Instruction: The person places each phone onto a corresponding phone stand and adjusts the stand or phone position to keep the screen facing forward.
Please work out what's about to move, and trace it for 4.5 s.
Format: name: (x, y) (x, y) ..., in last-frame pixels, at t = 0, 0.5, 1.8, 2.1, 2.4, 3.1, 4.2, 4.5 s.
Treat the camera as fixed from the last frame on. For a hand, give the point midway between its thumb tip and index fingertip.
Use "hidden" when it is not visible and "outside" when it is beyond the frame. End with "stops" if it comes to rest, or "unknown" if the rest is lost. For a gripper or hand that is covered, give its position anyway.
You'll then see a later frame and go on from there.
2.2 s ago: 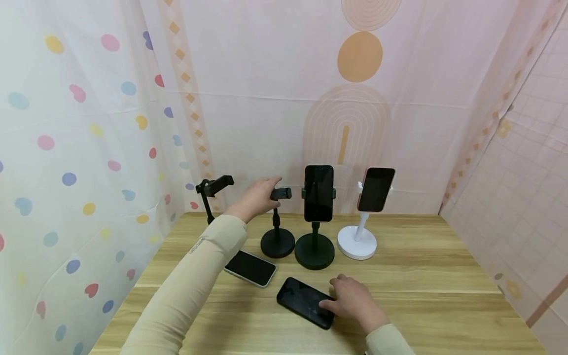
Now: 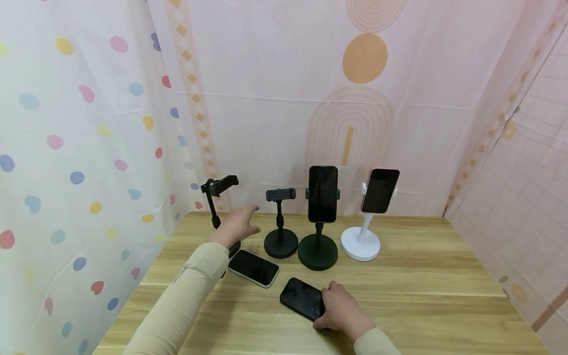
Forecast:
black phone stand with clamp: (280, 225) (280, 225) (280, 225) (280, 225) (280, 225) (276, 241) (281, 228) (283, 229)
black smartphone: (310, 303) (309, 302) (306, 261) (301, 249) (295, 238) (289, 216) (283, 196) (282, 196)
left hand: (247, 218) (246, 222) (247, 216) (249, 207) (250, 202) (261, 197) stops
right hand: (305, 308) (306, 310) (298, 271) (294, 260) (286, 250) (277, 228) (270, 208) (270, 208)

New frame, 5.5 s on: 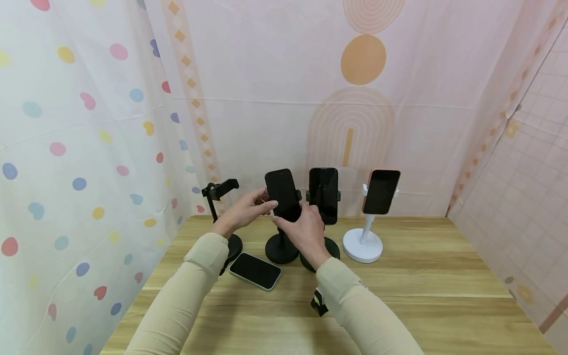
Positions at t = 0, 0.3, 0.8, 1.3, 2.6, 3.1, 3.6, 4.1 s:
right hand: (273, 208) (273, 208) (272, 209) (272, 209) (282, 195) stops

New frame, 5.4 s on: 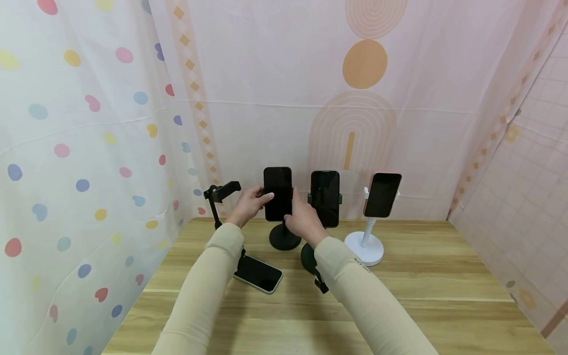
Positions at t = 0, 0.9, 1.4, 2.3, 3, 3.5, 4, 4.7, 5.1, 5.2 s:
left hand: (260, 191) (261, 195) (263, 191) (261, 189) (260, 204) (264, 217) (261, 225) (250, 234) (244, 238) (240, 239)
right hand: (277, 200) (277, 202) (277, 207) (275, 230) (291, 259) (301, 267) (301, 270) (299, 277) (297, 280) (297, 281)

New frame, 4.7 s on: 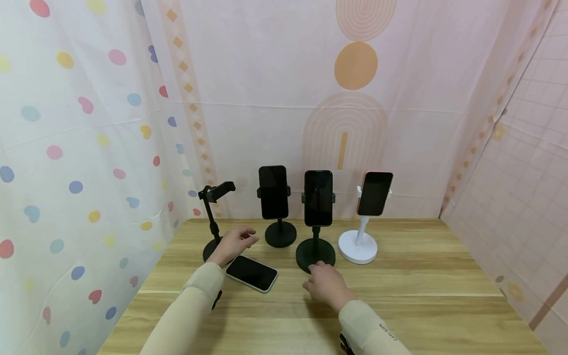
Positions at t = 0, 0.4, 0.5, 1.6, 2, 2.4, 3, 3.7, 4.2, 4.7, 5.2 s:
black phone stand with angled clamp arm: (213, 224) (213, 224) (213, 224) (213, 224) (212, 222) (211, 222) (209, 224) (230, 229) (275, 246) (290, 261) (292, 261)
left hand: (245, 234) (239, 238) (235, 239) (208, 226) (206, 224) (203, 222) (200, 220) (222, 225) (266, 242) (282, 257) (282, 257)
right hand: (294, 276) (292, 278) (292, 280) (297, 287) (305, 286) (319, 283) (326, 287) stops

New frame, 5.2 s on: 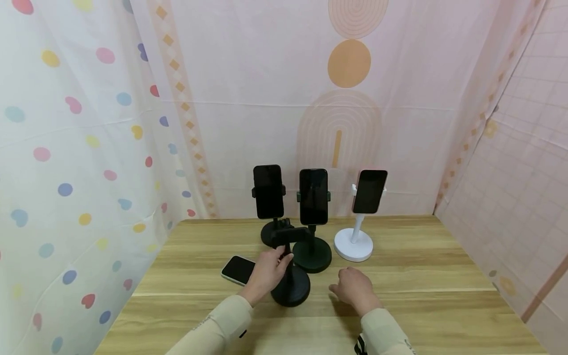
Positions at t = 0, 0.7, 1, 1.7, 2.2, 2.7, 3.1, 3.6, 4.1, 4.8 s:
black phone stand with angled clamp arm: (288, 260) (276, 247) (274, 244) stops
smartphone with pale green case: (241, 271) (229, 268) (226, 268) (233, 269) stops
left hand: (278, 257) (265, 244) (264, 240) (261, 228) (262, 213) (263, 212) (263, 205) (262, 204) (250, 213) (219, 252)
right hand: (321, 284) (322, 286) (322, 287) (321, 288) (320, 289) (314, 288) (304, 288) (301, 287) (299, 287) (281, 285)

